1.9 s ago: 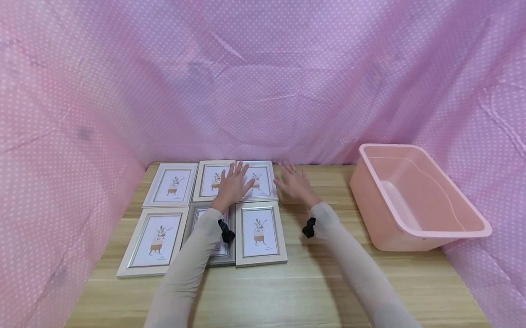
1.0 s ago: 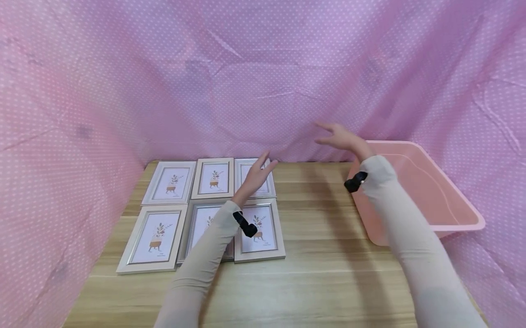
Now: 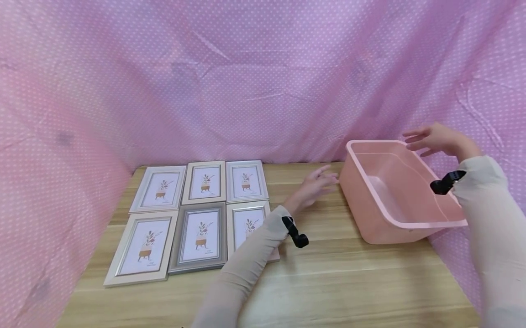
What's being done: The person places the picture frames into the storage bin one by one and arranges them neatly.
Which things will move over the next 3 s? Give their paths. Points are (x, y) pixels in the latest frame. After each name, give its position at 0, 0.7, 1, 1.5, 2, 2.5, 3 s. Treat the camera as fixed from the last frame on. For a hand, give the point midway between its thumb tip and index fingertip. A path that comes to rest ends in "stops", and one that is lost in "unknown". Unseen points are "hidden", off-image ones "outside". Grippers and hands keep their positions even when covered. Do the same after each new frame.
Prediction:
pink plastic storage bin: (397, 191) (400, 189) (400, 191) (387, 190) (369, 188) (347, 185) (329, 185)
left hand: (333, 173) (361, 180) (364, 178) (352, 177) (331, 174) (308, 171) (288, 170)
right hand: (403, 142) (428, 159) (427, 161) (413, 163) (395, 164) (379, 164) (359, 164)

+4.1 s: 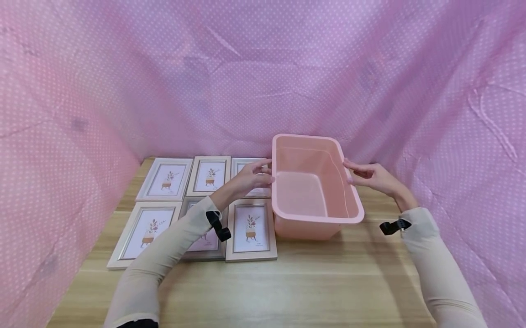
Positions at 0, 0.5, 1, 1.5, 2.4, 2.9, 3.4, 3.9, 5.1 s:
left hand: (271, 170) (254, 166) (189, 153) (149, 157) (143, 171) (148, 175) (149, 174) (148, 172) (145, 161)

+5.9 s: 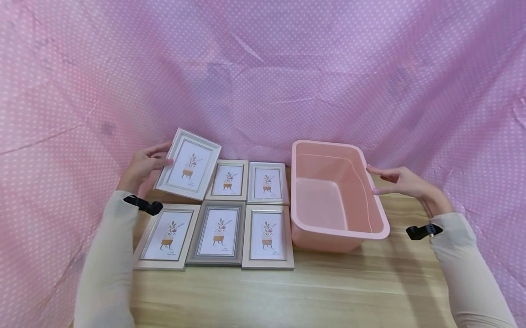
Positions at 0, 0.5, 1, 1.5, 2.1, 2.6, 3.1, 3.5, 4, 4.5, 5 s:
white picture frame: (189, 164) (202, 156) (222, 150) (239, 140) (266, 128) (293, 121) (317, 124) (329, 131) (336, 142) (341, 152) (337, 157)
left hand: (167, 152) (177, 145) (196, 139) (213, 128) (239, 115) (266, 107) (293, 109) (309, 116) (321, 125) (329, 136) (327, 139)

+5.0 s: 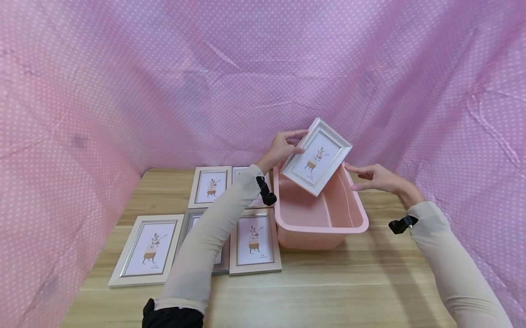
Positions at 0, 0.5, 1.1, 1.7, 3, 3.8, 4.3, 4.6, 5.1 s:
white picture frame: (316, 157) (313, 160) (311, 162) (309, 163) (304, 170) stops
left hand: (305, 141) (303, 139) (299, 145) (296, 150) (292, 145) (294, 143) (291, 137) (281, 137) (240, 149)

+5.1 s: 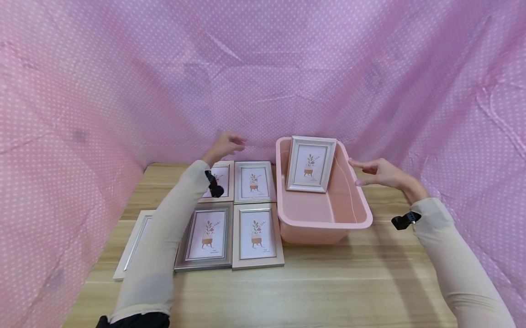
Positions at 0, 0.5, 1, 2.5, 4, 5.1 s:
left hand: (242, 144) (207, 157) (194, 169) (197, 175) (194, 166) (193, 160)

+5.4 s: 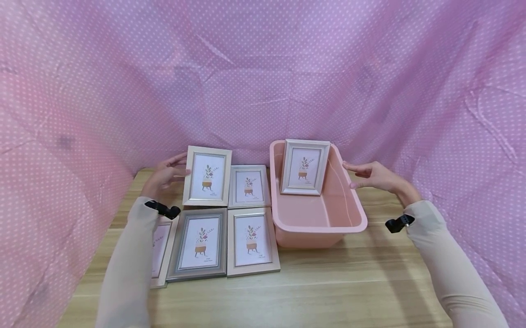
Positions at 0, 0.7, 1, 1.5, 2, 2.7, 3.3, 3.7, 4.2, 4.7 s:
cream wooden picture frame: (207, 176) (205, 166) (207, 160) (221, 147) (244, 139) (251, 134) (272, 127) (293, 130) (308, 138) (312, 146)
left hand: (185, 162) (180, 153) (182, 145) (194, 131) (216, 122) (224, 115) (244, 107) (267, 110) (284, 118) (291, 126)

